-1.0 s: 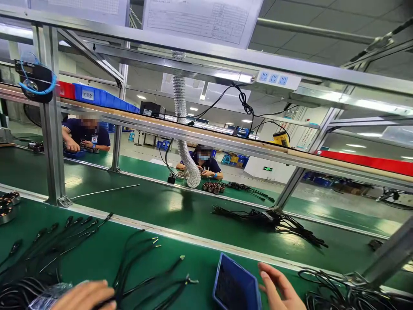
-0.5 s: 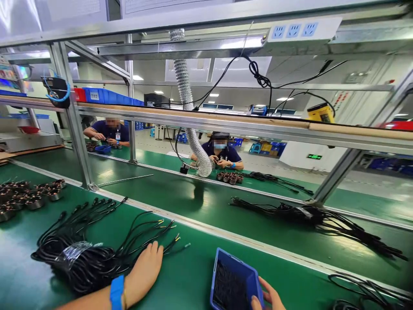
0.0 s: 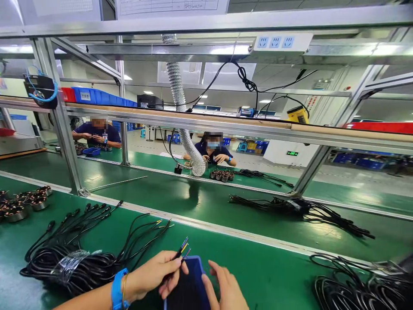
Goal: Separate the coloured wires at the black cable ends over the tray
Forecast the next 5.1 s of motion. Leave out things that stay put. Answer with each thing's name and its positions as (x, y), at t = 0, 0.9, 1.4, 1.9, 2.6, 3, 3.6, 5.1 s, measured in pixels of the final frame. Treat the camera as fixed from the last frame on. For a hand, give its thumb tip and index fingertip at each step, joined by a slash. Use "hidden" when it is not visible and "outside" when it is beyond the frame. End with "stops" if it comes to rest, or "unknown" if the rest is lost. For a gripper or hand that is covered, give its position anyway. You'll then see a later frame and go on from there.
black cable with coloured wire ends: (177, 256) (182, 261) (177, 263) (178, 264) (180, 266) (178, 265) (177, 266) (181, 272)
left hand: (186, 258)/(186, 272) (190, 269)/(187, 271) (184, 273)/(183, 274) (187, 274)/(184, 276) (189, 277)/(186, 281) (188, 272)/(187, 272) (186, 276)/(184, 277) (188, 274)/(184, 278)

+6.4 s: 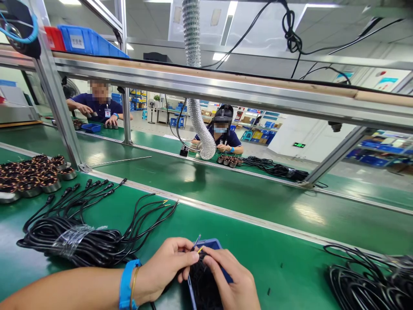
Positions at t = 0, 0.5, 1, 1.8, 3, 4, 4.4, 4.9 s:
black cable with coloured wire ends: (193, 250) (195, 260) (197, 261) (198, 263) (197, 263) (194, 258) (195, 257) (191, 251)
left hand: (203, 255)/(196, 255) (204, 273)/(196, 268) (207, 275)/(197, 270) (209, 279)/(198, 272) (209, 277)/(200, 274) (205, 269)/(196, 265) (205, 268)/(196, 266) (204, 255)/(194, 259)
right hand: (208, 258)/(200, 250) (216, 258)/(211, 253) (220, 258)/(216, 255) (216, 260)/(211, 257) (213, 264)/(208, 260) (211, 259)/(206, 254) (209, 257)/(202, 253) (213, 251)/(201, 244)

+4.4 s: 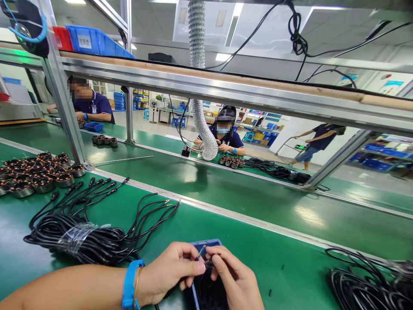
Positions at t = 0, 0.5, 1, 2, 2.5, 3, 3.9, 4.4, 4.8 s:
left hand: (208, 267)/(199, 265) (207, 255)/(197, 258) (202, 267)/(199, 261) (207, 250)/(208, 256) unknown
right hand: (212, 257)/(205, 253) (216, 251)/(204, 244) (248, 258)/(251, 261) unknown

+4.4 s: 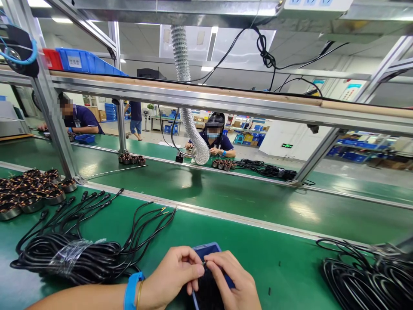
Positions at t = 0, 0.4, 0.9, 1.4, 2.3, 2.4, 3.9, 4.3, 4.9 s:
black cable with coloured wire ends: (201, 264) (201, 264) (202, 265) (202, 270) (201, 268) (202, 268) (130, 292) (130, 292) hidden
black cable with coloured wire ends: (168, 218) (168, 218) (168, 218) (168, 218) (168, 218) (168, 218) (168, 218) (170, 224) (207, 249)
left hand: (210, 269)/(201, 269) (207, 268)/(202, 266) (205, 272)/(202, 265) (206, 278)/(203, 271) (206, 274)/(201, 271) (205, 274)/(201, 271) (153, 242)/(142, 234) (176, 239)/(170, 244) (228, 256)/(217, 262)
right hand: (211, 263)/(203, 262) (216, 263)/(206, 245) (213, 260)/(207, 252) (236, 255)/(231, 252) (212, 262)/(207, 262) (212, 262)/(208, 264) unknown

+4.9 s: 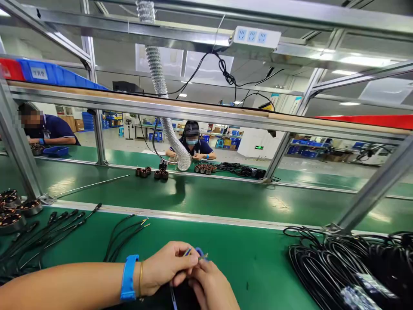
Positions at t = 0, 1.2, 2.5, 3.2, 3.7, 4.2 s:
black cable with coloured wire ends: (188, 255) (177, 257) (174, 258) (174, 259) stops
left hand: (203, 258)/(195, 267) (190, 268)/(187, 267) (194, 268)/(188, 272) (195, 269)/(188, 273) (196, 271)/(188, 276) (195, 273)/(190, 276)
right hand: (194, 275)/(185, 277) (203, 268)/(203, 272) (205, 268)/(204, 267) (203, 271)/(200, 272) (207, 268)/(201, 266) (203, 274)/(196, 271)

